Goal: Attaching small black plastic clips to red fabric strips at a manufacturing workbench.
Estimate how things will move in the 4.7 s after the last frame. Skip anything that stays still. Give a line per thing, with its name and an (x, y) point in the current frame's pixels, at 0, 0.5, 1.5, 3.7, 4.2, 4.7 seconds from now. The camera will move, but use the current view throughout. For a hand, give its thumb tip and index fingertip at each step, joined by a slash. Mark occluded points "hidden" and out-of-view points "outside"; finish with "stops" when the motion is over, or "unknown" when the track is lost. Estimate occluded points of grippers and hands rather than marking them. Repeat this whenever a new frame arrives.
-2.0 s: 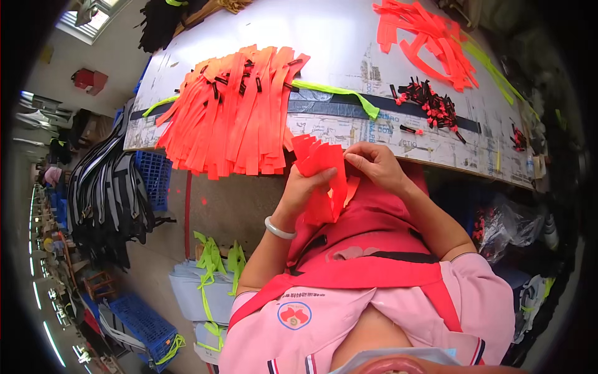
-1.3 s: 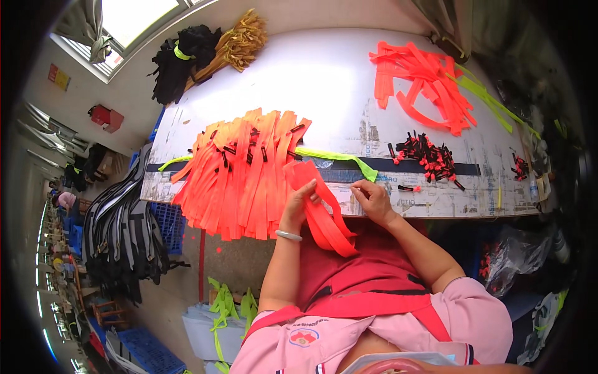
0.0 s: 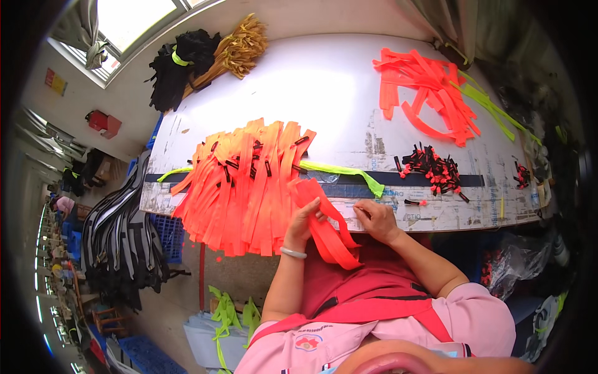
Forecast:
right hand: (358, 210)/(359, 207) (357, 210)/(358, 207) (357, 210)/(358, 207) (357, 210)/(357, 207) (337, 209)/(334, 211) (217, 345)/(204, 348)

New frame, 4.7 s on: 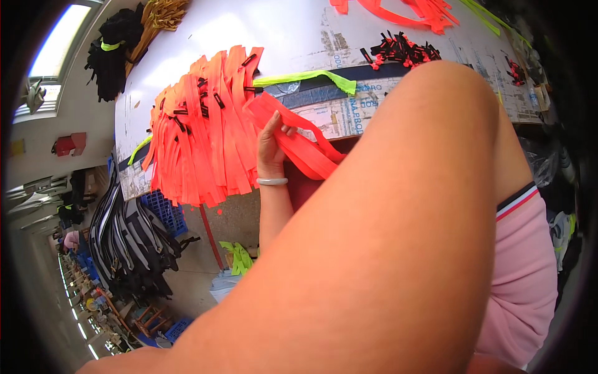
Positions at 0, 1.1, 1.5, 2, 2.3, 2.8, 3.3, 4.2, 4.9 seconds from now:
bundle of red fabric strips: (294, 138) (289, 143) (293, 142) (292, 148) (298, 153) (300, 147) (295, 167) (309, 180) (302, 176)
left hand: (269, 116)/(275, 119) (268, 114)/(272, 115) (273, 114)/(275, 113) (267, 116)/(270, 114) (267, 115)/(272, 116) (268, 114)/(274, 113) (289, 145)/(289, 144) (302, 160)/(314, 154) (310, 160)/(310, 151)
right hand: (142, 348)/(145, 349) outside outside (276, 357)/(274, 358) (286, 351)/(284, 353) (301, 336)/(302, 337) (345, 172)/(340, 171) (319, 164)/(314, 164) (318, 152)/(316, 151)

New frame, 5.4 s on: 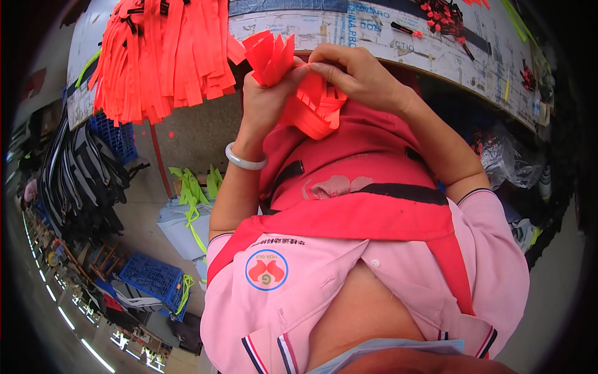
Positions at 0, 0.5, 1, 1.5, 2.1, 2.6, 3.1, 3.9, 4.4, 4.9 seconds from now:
bundle of red fabric strips: (288, 82) (301, 86) (301, 87) (303, 83) (302, 80) (302, 80) (306, 77) (302, 81) (292, 82) (289, 79)
red fabric strip: (316, 92) (324, 99) (330, 102) (330, 92) (331, 93) (330, 91) (328, 95) stops
small black plastic clip: hidden hidden (363, 86) (375, 72) (360, 78) (357, 81) (348, 77) (345, 85) (322, 95) (318, 99)
left hand: (304, 71)/(305, 65) (313, 72)/(314, 68) (315, 76)/(317, 77) (317, 73)/(320, 69) (321, 65)/(325, 59) (320, 67)/(323, 59) (323, 66)/(328, 66) (319, 71)/(324, 65) (311, 70)/(314, 64) (310, 73)/(314, 67)
right hand: (316, 70)/(317, 69) (316, 69)/(318, 79) (362, 47)/(340, 43) (369, 33)/(343, 37) (344, 49)/(335, 52) (338, 54)/(332, 55) (334, 52)/(329, 57) (332, 60)/(330, 68) (337, 67)/(332, 70) (332, 75)/(332, 77)

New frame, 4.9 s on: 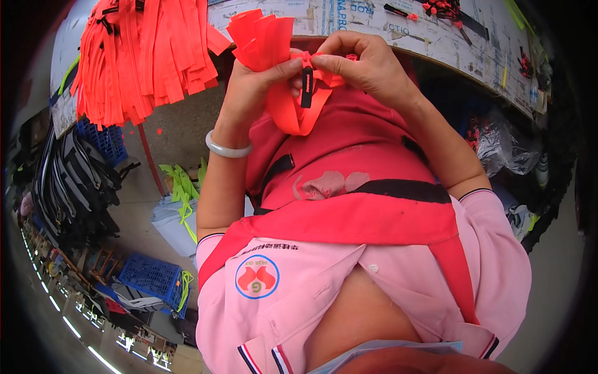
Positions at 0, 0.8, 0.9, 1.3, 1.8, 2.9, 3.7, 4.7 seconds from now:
red fabric strip: (321, 86) (320, 89) (321, 89) (322, 87) (320, 90) (310, 92) (307, 96) (308, 97)
small black plastic clip: (306, 87) (308, 88) (310, 89) (309, 88) (307, 93) (319, 74) (313, 84) (315, 86)
right hand: (320, 61)/(321, 63) (318, 64)/(318, 66) (317, 66)/(319, 68) (315, 67)/(317, 69) (311, 67)/(314, 68) (319, 56)/(307, 49) (307, 67)/(306, 56) (308, 67)/(311, 56)

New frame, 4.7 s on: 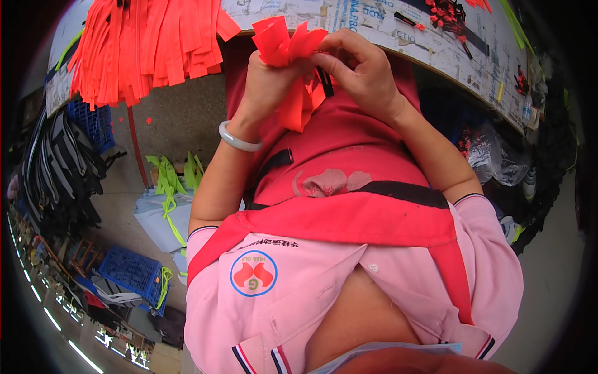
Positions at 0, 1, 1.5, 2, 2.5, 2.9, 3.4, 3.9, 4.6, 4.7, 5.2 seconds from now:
bundle of red fabric strips: (288, 58) (319, 54) (305, 49) (276, 52) (278, 65) (283, 59) (285, 48) (271, 45) (282, 49) (281, 48) (287, 50)
red fabric strip: (315, 92) (346, 77) (336, 75) (335, 40) (212, 5) (201, 15) stops
small black plastic clip: (324, 80) (334, 55) (324, 74) (328, 67) outside stops
red fabric strip: hidden hidden hidden hidden hidden hidden (312, 65) (313, 80) (309, 88) (308, 89) (312, 92)
small black plastic clip: hidden hidden hidden hidden hidden hidden hidden hidden (341, 63) (350, 48) (349, 50)
left hand: (311, 61)/(311, 50) (334, 41)/(338, 42) (331, 41)/(327, 33) (289, 30)/(293, 31) (286, 44)/(295, 45) (296, 46)/(305, 48) (297, 36)/(307, 24) (299, 46)/(297, 37) (306, 52)/(310, 50) (307, 52)/(313, 50) (316, 54)/(319, 52)
right hand: (319, 62)/(322, 51) (345, 31)/(348, 32) (338, 56)/(335, 48) (337, 48)/(333, 42) outside (292, 16)/(289, 18) (309, 22)/(302, 25) (312, 45)/(312, 44) (334, 53)/(324, 41) (341, 47)/(327, 29) (345, 42)/(332, 42)

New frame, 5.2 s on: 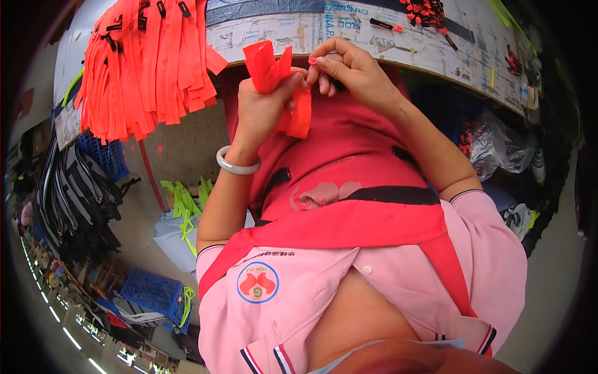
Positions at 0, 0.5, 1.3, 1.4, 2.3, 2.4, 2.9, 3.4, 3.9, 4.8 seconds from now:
bundle of red fabric strips: (271, 77) (281, 77) (265, 78) (265, 78) (258, 83) (257, 82) (255, 85) (255, 85) (251, 86) (248, 89)
small black plastic clip: (327, 67) (313, 79) (292, 98) (291, 101) (282, 110) (283, 109) (304, 107) (304, 107) (286, 112) (286, 112)
left hand: (298, 77)/(301, 73) (303, 79)/(308, 77) (290, 77)/(293, 66) (287, 80)/(292, 69) (285, 87)/(291, 81) (285, 87)/(290, 82) (283, 83)/(291, 82) (281, 84)/(289, 81) (274, 87)/(284, 86) (268, 90)/(279, 89)
right hand: (322, 61)/(311, 63) (313, 68)/(308, 70) (308, 78)/(303, 81) (311, 68)/(305, 71) (308, 88)/(307, 89) (306, 90)/(305, 92) (305, 85)/(303, 88) (302, 84)/(300, 88) (298, 87)/(297, 88) (295, 91)/(294, 91)

